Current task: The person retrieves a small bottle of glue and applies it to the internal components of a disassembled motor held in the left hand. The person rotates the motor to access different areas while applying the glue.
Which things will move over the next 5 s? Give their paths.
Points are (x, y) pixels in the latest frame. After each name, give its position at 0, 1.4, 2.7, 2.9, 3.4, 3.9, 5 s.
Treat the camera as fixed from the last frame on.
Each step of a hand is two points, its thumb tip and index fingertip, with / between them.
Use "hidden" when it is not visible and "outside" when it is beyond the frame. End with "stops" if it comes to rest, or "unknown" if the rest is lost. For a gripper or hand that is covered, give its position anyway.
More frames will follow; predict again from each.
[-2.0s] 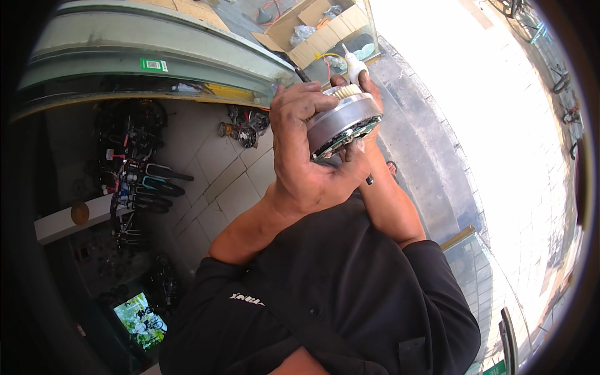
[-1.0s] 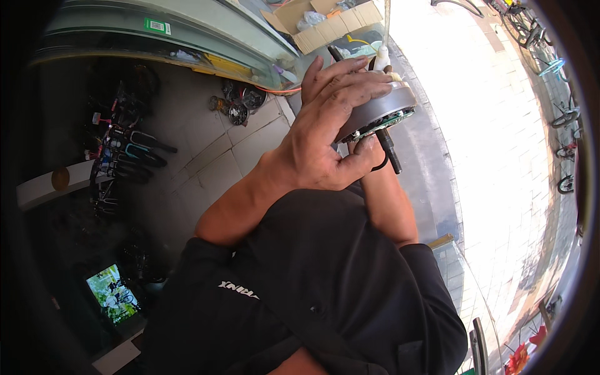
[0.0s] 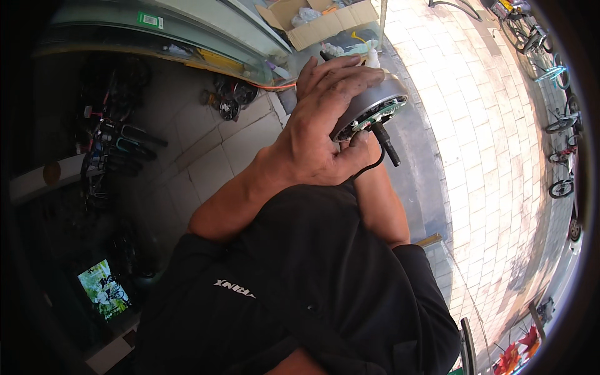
silver hub motor core: (368, 106) (333, 97) (335, 96) (336, 103) (350, 112) (370, 114) (357, 107)
small white glue bottle with yellow cap: (372, 59) (367, 59) (368, 58) (367, 56) (372, 54) (395, 56) (407, 72)
left hand: (360, 132)/(377, 80) (324, 108)/(301, 49) (330, 115)/(308, 54) (334, 126)/(315, 62) (346, 145)/(348, 85) (384, 159)/(362, 66) (366, 147)/(340, 62)
right hand: (377, 78)/(355, 65) (379, 69)/(354, 58) (379, 69)/(352, 57) (377, 65)/(351, 57) (386, 68)/(355, 61) (403, 69)/(378, 57) (425, 88)/(396, 62)

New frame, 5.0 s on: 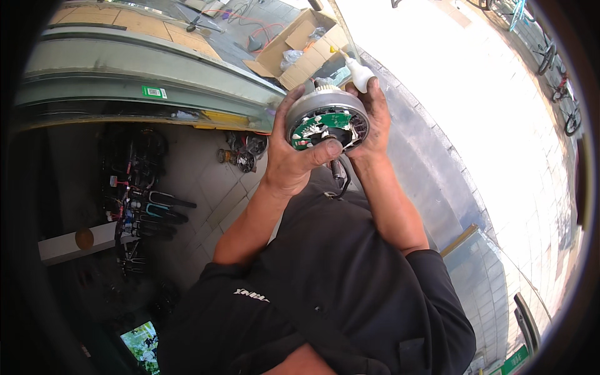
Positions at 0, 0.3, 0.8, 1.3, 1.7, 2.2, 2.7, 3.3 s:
silver hub motor core: (327, 120) (312, 125) (293, 181) (272, 247) (259, 317) (278, 338) (289, 347) (290, 348)
small white glue bottle with yellow cap: (360, 75) (358, 90) (358, 247) (269, 310) (245, 327) (254, 337) (263, 349) (264, 352)
left hand: (336, 147)/(304, 90) (299, 144)/(314, 96) (257, 176)/(315, 161) (243, 224)/(292, 246) (243, 315)/(280, 321) (281, 342)/(289, 342) (295, 354)/(298, 350) (296, 354)/(300, 351)
right hand: (378, 81)/(350, 72) (377, 96)/(354, 92) (350, 252)/(369, 242) (260, 306)/(275, 310) (241, 320)/(247, 327) (252, 333)/(259, 342) (255, 358)/(264, 359) (253, 360)/(258, 361)

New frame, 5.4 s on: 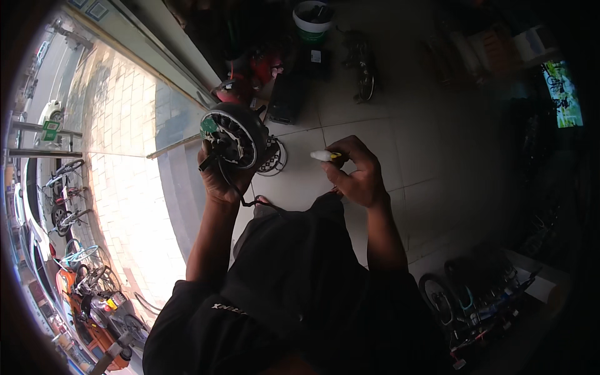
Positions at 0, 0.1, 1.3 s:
silver hub motor core: (233, 137) (241, 123) outside
small white glue bottle with yellow cap: (324, 156) (341, 150) hidden
left hand: (198, 142)/(237, 113) (202, 131)/(241, 102) outside
right hand: (323, 164)/(326, 151) (343, 161)/(347, 148) (485, 83)/(487, 85)

